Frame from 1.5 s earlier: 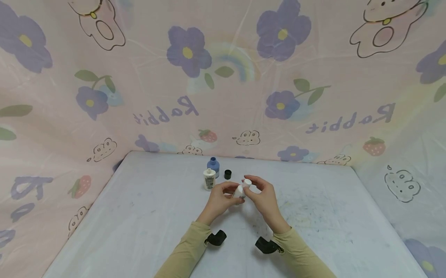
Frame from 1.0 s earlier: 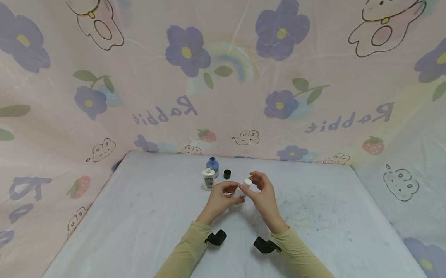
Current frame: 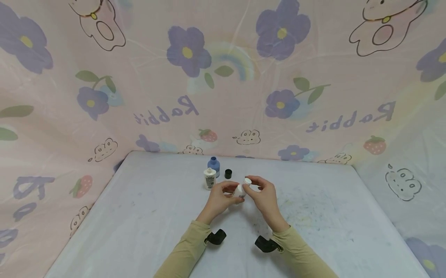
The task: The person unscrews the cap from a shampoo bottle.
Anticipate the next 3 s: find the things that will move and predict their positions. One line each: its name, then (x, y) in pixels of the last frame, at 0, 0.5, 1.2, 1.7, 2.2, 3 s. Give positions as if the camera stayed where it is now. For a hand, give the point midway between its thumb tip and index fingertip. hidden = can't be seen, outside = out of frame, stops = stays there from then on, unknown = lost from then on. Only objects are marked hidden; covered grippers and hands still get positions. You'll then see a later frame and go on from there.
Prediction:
small white shampoo bottle: (240, 192) (239, 192) (238, 191) (235, 192) (220, 198) (211, 197)
white bottle cap: (247, 182) (247, 182) (250, 180) (251, 184) (238, 189) (229, 200)
left hand: (244, 193) (243, 193) (242, 192) (239, 193) (224, 197) (214, 197)
right hand: (246, 182) (246, 182) (251, 179) (250, 182) (239, 191) (230, 202)

